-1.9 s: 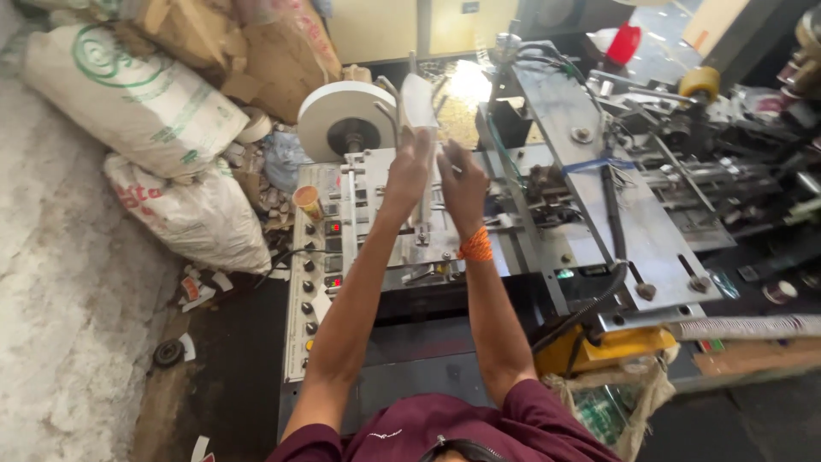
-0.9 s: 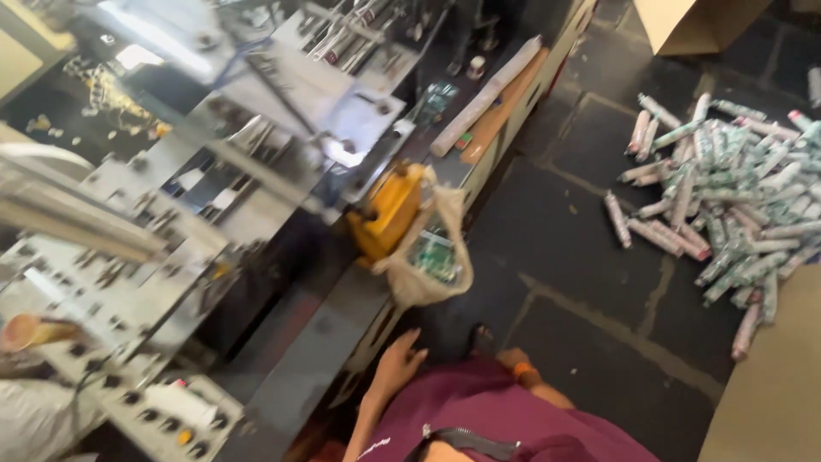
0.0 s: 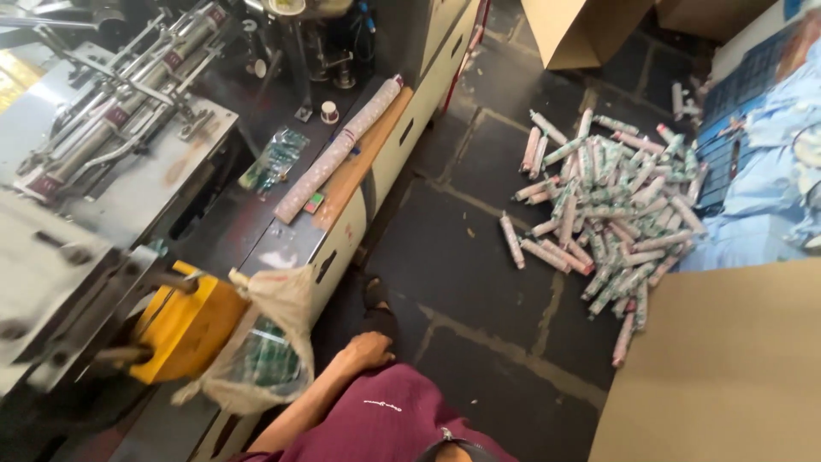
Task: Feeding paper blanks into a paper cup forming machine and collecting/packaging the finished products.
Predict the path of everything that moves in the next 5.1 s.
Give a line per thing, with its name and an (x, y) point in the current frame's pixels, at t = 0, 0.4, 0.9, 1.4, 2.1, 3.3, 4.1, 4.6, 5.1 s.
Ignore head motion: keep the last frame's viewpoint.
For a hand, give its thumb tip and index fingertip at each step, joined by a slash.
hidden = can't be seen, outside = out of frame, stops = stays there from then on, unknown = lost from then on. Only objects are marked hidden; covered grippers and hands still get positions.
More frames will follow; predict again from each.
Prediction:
stack of maroon-and-white paper cups: (369, 113) (369, 113) (369, 113) (420, 182) (420, 180) (308, 214) (245, 278) (240, 308) (240, 308)
stack of maroon-and-white paper cups: (308, 186) (308, 186) (308, 186) (361, 259) (335, 255) stops
stack of maroon-and-white paper cups: hidden hidden hidden hidden hidden hidden hidden outside (333, 20)
left hand: (389, 355)/(385, 343) (411, 273)/(402, 269) (378, 237)/(373, 231) (395, 224)/(379, 203) (402, 205)/(387, 187) (284, 256)/(244, 254) (262, 279)/(220, 296) (298, 300)/(266, 328) (311, 298)/(290, 322)
right hand: (463, 390)/(460, 396) (489, 305)/(488, 308) (439, 164)/(437, 152) (440, 165)/(417, 154) (436, 163)/(415, 153) (321, 197)/(295, 179) (214, 272)/(174, 268) (250, 43)/outside outside

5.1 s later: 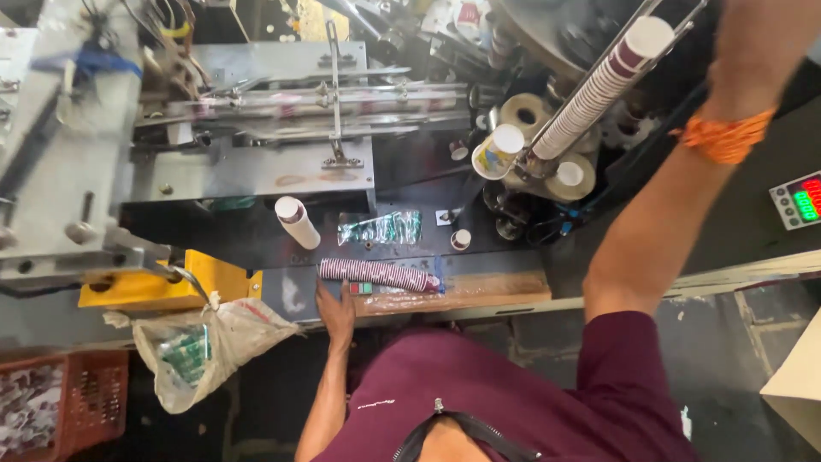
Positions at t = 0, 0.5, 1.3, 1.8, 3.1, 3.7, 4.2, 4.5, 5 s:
stack of maroon-and-white paper cups: (377, 275) (377, 275) (377, 275) (377, 275) (377, 275) (377, 275) (377, 275) (377, 275) (382, 297)
stack of maroon-and-white paper cups: (604, 192) (554, 262) (509, 304) (502, 297) (354, 266) (234, 215) (237, 236) stops
left hand: (346, 283)/(316, 277) (438, 270)/(422, 229) (465, 305)/(460, 305) (461, 299)/(459, 298) (303, 290)/(272, 260) (222, 243)/(210, 239) (228, 266)/(254, 267) (315, 296)/(322, 282) (334, 288)/(331, 288)
right hand: (689, 14)/outside (518, 284)/(532, 251) (535, 315)/(525, 287) (509, 310)/(505, 284) (329, 294)/(322, 263) (169, 232)/(149, 217) (216, 301)/(188, 271) (333, 325)/(325, 295) (444, 302)/(432, 284)

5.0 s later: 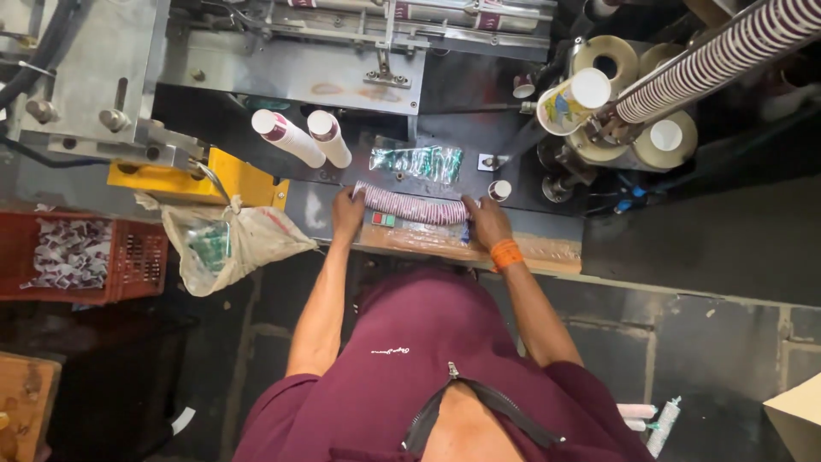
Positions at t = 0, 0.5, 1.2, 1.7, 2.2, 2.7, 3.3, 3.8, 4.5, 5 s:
stack of maroon-and-white paper cups: (413, 207) (503, 237) (522, 238) (499, 222) (281, 158) (240, 160) (240, 165) (241, 194) stops
stack of maroon-and-white paper cups: (718, 62) (718, 62) (718, 62) (718, 62) (718, 62) (718, 62) (718, 62) outside (536, 77) (398, 214)
left hand: (364, 190)/(361, 190) (460, 235)/(455, 234) (463, 235)/(463, 229) (445, 220)/(444, 200) (298, 180)/(276, 166) (296, 180)/(261, 166) (294, 191)/(254, 175) (367, 243)/(372, 250) (272, 171)/(258, 123) (330, 176)/(311, 164)
right hand: (478, 220)/(468, 199) (528, 257)/(528, 226) (468, 243)/(468, 217) (530, 239)/(534, 222) (236, 167)/(225, 127) (224, 168)/(202, 143) (326, 140)/(325, 113) (530, 58)/outside (393, 208)/(414, 140) (402, 270)/(396, 230)

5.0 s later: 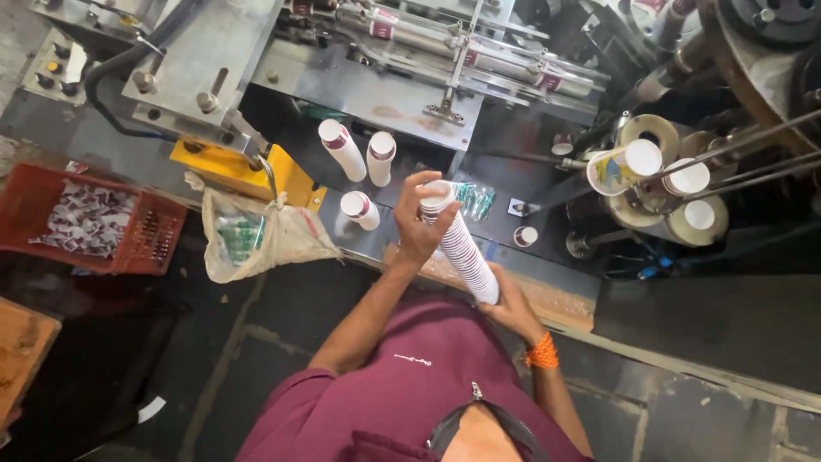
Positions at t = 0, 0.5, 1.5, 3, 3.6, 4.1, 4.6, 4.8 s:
stack of maroon-and-white paper cups: (460, 248) (505, 268) (533, 274) (479, 263) stops
clear plastic sleeve with green print: hidden hidden hidden hidden (133, 218) (50, 205) (126, 239) (186, 257)
few nested paper cups: hidden hidden (455, 244) (492, 205) (481, 229) stops
left hand: (459, 204)/(444, 190) (467, 256)/(467, 247) (466, 248)/(454, 243) (366, 272)/(359, 264) (150, 224)/(132, 228) (36, 214)/(32, 200) (108, 283)/(88, 251) (163, 235)/(176, 215)
right hand: (479, 305)/(479, 265) (530, 286)/(539, 262) (479, 264)/(481, 242) (484, 207)/(499, 199) (349, 231)/(356, 220) (209, 256)/(215, 245) (166, 239)/(170, 207) (198, 270)/(204, 229)

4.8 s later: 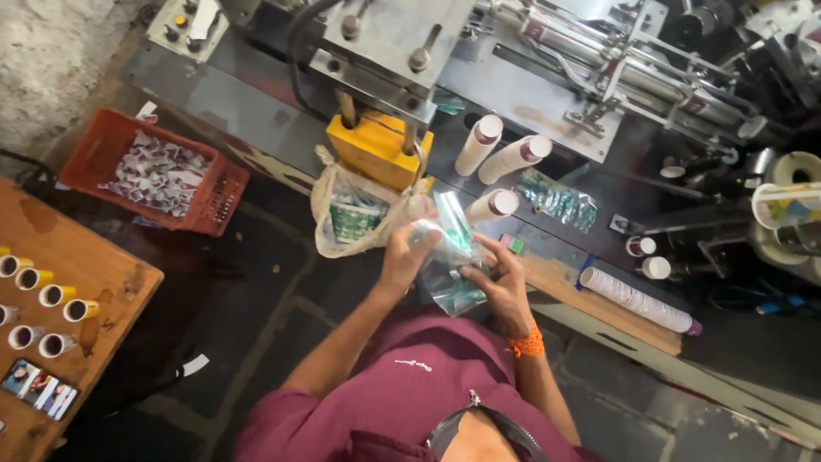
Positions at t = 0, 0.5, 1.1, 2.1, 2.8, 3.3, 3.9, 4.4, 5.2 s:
stack of maroon-and-white paper cups: (639, 302) (639, 302) (639, 302) (639, 302) (639, 302) (629, 350) (654, 340) (651, 339) (624, 309)
clear plastic sleeve with green print: (449, 257) (524, 306) (594, 336) (525, 322) (574, 350) (596, 353) (665, 356) (666, 357) (628, 322)
left hand: (438, 234)/(437, 217) (533, 274)/(530, 256) (590, 315)/(584, 310) (528, 294)/(517, 297) (587, 316)/(586, 319) (592, 326)/(592, 327) (667, 331)/(672, 326) (683, 333)/(681, 327) (619, 303)/(612, 300)
right hand: (463, 271)/(471, 235) (526, 326)/(545, 286) (586, 353)/(601, 302) (537, 316)/(533, 320) (625, 333)/(609, 330) (670, 373)/(678, 358) (669, 350)/(687, 327) (680, 358)/(668, 345) (637, 319)/(633, 316)

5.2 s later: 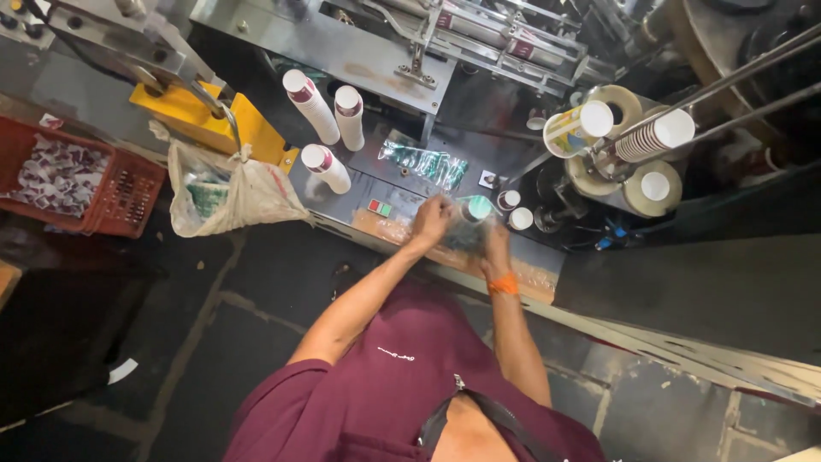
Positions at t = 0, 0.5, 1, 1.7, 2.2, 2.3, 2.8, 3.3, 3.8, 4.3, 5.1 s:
stack of maroon-and-white paper cups: (473, 216) (426, 213) (367, 159) (392, 201) (420, 291) (419, 285) (442, 250) (458, 285) (449, 251) (441, 222) (429, 254)
clear plastic sleeve with green print: (470, 226) (419, 214) (365, 174) (395, 211) (421, 295) (419, 287) (447, 244) (469, 275) (439, 274) (439, 220) (427, 251)
left hand: (451, 207)/(447, 207) (398, 202)/(400, 206) (350, 163)/(343, 170) (362, 180)/(361, 185) (405, 250)/(411, 239) (408, 279)/(417, 257) (453, 245)/(459, 228) (483, 268)/(497, 253) (429, 264)/(430, 258) (441, 222)/(444, 222) (424, 193)/(433, 171)
right hand: (481, 222)/(478, 220) (431, 203)/(422, 199) (366, 165)/(366, 160) (376, 171)/(375, 166) (411, 222)/(412, 220) (408, 233)/(407, 231) (436, 249)/(438, 242) (489, 247)/(490, 240) (443, 261)/(438, 251) (442, 235)/(441, 228) (441, 191)/(448, 185)

